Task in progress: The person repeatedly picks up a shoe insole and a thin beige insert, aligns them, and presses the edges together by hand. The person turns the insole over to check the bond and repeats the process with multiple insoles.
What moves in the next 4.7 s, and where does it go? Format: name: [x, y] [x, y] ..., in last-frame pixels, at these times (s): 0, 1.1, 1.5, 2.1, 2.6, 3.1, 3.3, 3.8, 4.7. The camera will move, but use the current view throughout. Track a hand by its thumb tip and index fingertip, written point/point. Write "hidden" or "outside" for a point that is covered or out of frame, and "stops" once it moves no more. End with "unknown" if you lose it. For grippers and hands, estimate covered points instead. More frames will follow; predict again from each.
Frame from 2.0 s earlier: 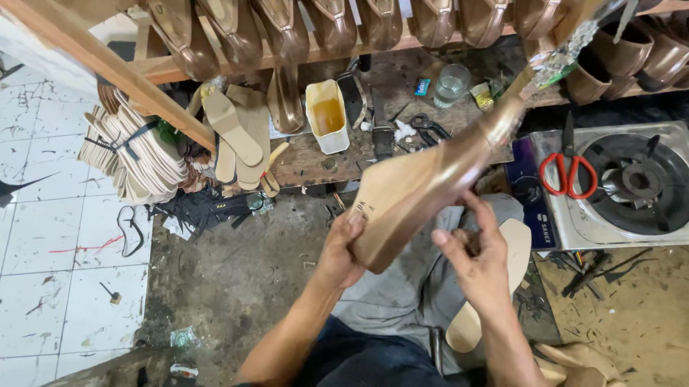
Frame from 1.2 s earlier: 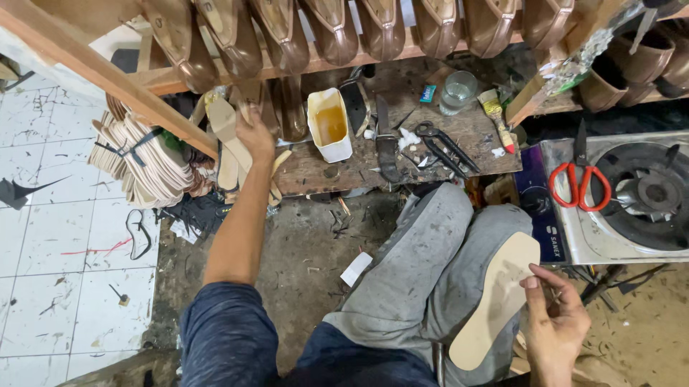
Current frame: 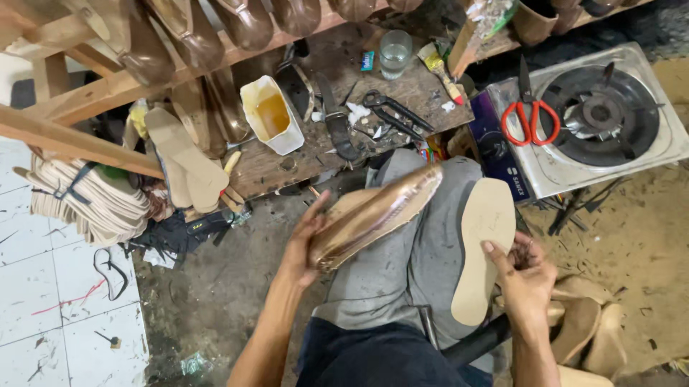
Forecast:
bronze shoe on wooden last: [374, 217] [398, 167] [396, 177] [392, 192] [392, 183] [374, 159] [360, 155] [347, 151] [340, 169]
thin beige insole insert: [482, 250] [421, 198] [399, 207] [392, 229] [396, 214] [382, 145] [368, 141] [353, 139] [345, 162]
left hand: [318, 218]/[326, 195] [395, 152]/[411, 116] [416, 167]/[419, 133] [410, 177]/[415, 148] [404, 158]/[409, 131] [366, 100]/[361, 81] [338, 92]/[331, 77] [314, 95]/[309, 82] [308, 113]/[305, 101]
right hand: [490, 245]/[505, 231] [449, 205]/[447, 205] [439, 211]/[436, 210] [433, 220]/[431, 218] [416, 222]/[449, 201] [393, 219]/[415, 195] [394, 215]/[410, 196] [382, 206]/[425, 181] [374, 224]/[383, 208]

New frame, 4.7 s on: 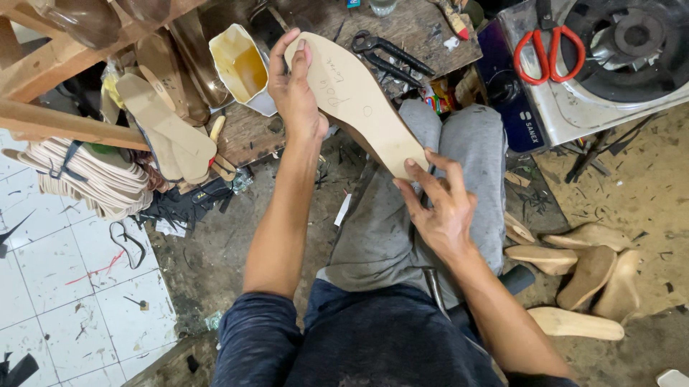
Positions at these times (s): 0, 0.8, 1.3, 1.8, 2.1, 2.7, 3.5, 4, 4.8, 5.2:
bronze shoe on wooden last: [353, 118] [420, 179] [421, 195] [420, 201] [427, 196] [441, 184] [436, 196] [425, 209] [411, 223] [403, 226]
thin beige insole insert: [361, 105] [434, 174] [432, 191] [431, 195] [438, 193] [456, 173] [448, 195] [435, 204] [427, 219] [420, 227]
thin metal marking tool: hidden [435, 224] [424, 238] [425, 244] hidden hidden hidden hidden [440, 182] [438, 190]
left hand: [302, 50]/[296, 33] [434, 122]/[439, 96] [445, 143]/[442, 117] [428, 206]/[443, 167] [446, 206]/[455, 165] [480, 253]/[477, 235] [486, 222]/[486, 208] [458, 235]/[483, 197] [437, 244]/[446, 218] [426, 246]/[434, 225]
right hand: [401, 182]/[412, 162] [424, 241]/[442, 183] [414, 254]/[445, 188] [417, 257]/[447, 199] [448, 248]/[460, 210] [430, 238]/[422, 228] [445, 196]/[433, 181] [426, 184]/[429, 172] [449, 169]/[446, 172] [451, 181]/[452, 189]

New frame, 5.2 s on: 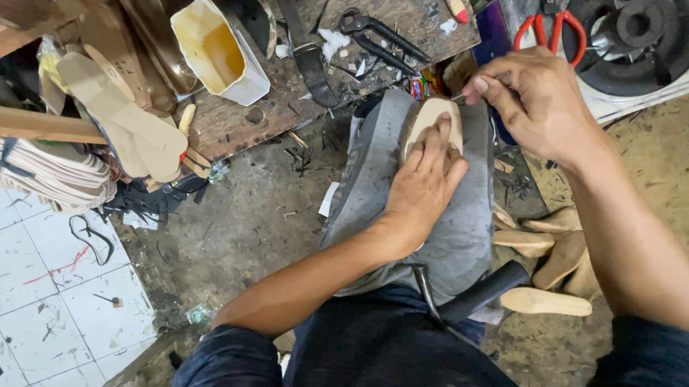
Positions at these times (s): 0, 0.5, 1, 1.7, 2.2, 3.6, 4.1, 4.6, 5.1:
bronze shoe on wooden last: [411, 156] [399, 159] [396, 162] [401, 166] [400, 169] [394, 162] [396, 153] [393, 170] [403, 155]
thin beige insole insert: [431, 156] [413, 165] [411, 164] [414, 177] [413, 185] [409, 178] [408, 170] [416, 154] [425, 154]
thin metal marking tool: [461, 97] [459, 151] [426, 217] hidden hidden [389, 265] [415, 228] [412, 177] hidden
left hand: [438, 178]/[448, 152] [426, 164]/[437, 136] [417, 162]/[431, 134] [421, 169]/[432, 145] [420, 174]/[434, 152] [411, 170]/[429, 144] [409, 166]/[427, 139] [436, 190]/[440, 162] [447, 230]/[454, 213]
right hand: [480, 82]/[479, 96] [473, 148]/[467, 151] [429, 230]/[427, 228] [389, 279]/[390, 274] [381, 288]/[383, 281] [397, 290]/[389, 273] [422, 235]/[419, 235] [410, 184]/[407, 178] [382, 225]/[380, 214]

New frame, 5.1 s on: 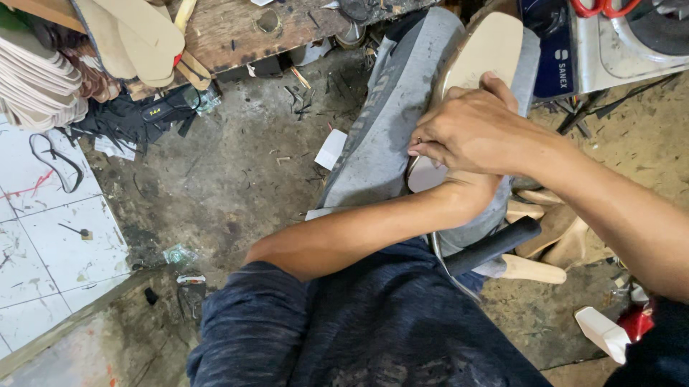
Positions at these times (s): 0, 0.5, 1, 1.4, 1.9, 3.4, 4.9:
bronze shoe on wooden last: [439, 97] [436, 101] [439, 106] [459, 108] [462, 21] outside outside
thin beige insole insert: [465, 97] [465, 98] [467, 101] [510, 116] [503, 136] [526, 103] [526, 103]
left hand: [474, 184]/[482, 167] [466, 181]/[479, 165] [468, 142]/[487, 97] [449, 50]/[455, 46] outside outside outside
right hand: [423, 160]/[421, 149] [432, 149]/[432, 134] [583, 5]/[562, 10] [469, 147]/[546, 99] [481, 151]/[530, 117] [441, 92]/[525, 17] [522, 97]/[537, 77]

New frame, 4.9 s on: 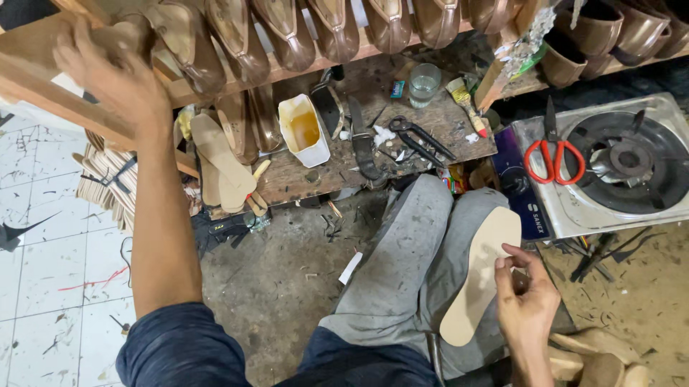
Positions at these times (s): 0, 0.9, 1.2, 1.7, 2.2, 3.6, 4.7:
bronze shoe on wooden last: [81, 52] [150, 98] stops
bronze shoe on wooden last: [187, 47] [421, 259] [432, 270] [425, 195] [424, 207] [401, 199] [387, 176]
thin beige insole insert: [481, 275] [494, 257] [475, 263] [468, 237] [431, 238] [410, 197] [381, 174]
left hand: [119, 36]/[73, 7] [401, 240]/[423, 240] [432, 267]/[430, 234] [425, 201]/[427, 153] [442, 200]/[448, 163] [404, 145]/[405, 126] [353, 116]/[352, 104]
right hand: [498, 261]/[509, 246] [512, 255]/[484, 253] [494, 253]/[476, 243] [486, 244]/[482, 249] [455, 240]/[449, 243] [402, 254]/[439, 221] [405, 246]/[454, 214]

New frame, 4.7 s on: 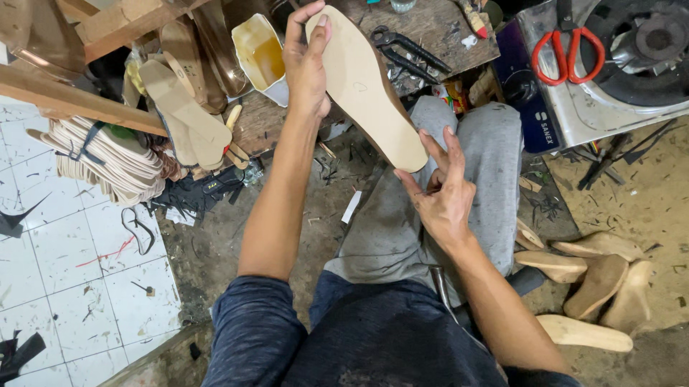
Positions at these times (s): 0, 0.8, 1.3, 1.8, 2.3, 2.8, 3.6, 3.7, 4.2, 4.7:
bronze shoe on wooden last: [375, 95] [372, 96] [421, 151] [441, 178] [439, 174] [436, 171] [446, 171] [446, 170] [440, 184] [434, 177]
thin beige insole insert: [364, 90] [362, 96] [427, 147] [446, 175] [445, 171] [456, 162] [472, 156] [472, 155] [452, 182] [445, 171]
left hand: [325, 25]/[322, 9] [320, 32]/[315, 15] [432, 84]/[437, 66] [465, 129]/[463, 95] [432, 207]/[449, 140] [467, 171]/[468, 131] [515, 209]/[520, 192] [513, 210]/[520, 194] [477, 200]/[495, 171] [480, 185]/[491, 143]
right hand: [401, 171]/[453, 127] [399, 176]/[410, 156] [432, 217]/[433, 183] [428, 228]/[448, 176] [427, 224]/[447, 177] [514, 151]/[518, 145] [427, 208]/[425, 196] [428, 216]/[423, 201] [435, 155]/[430, 145] [430, 132]/[442, 127]

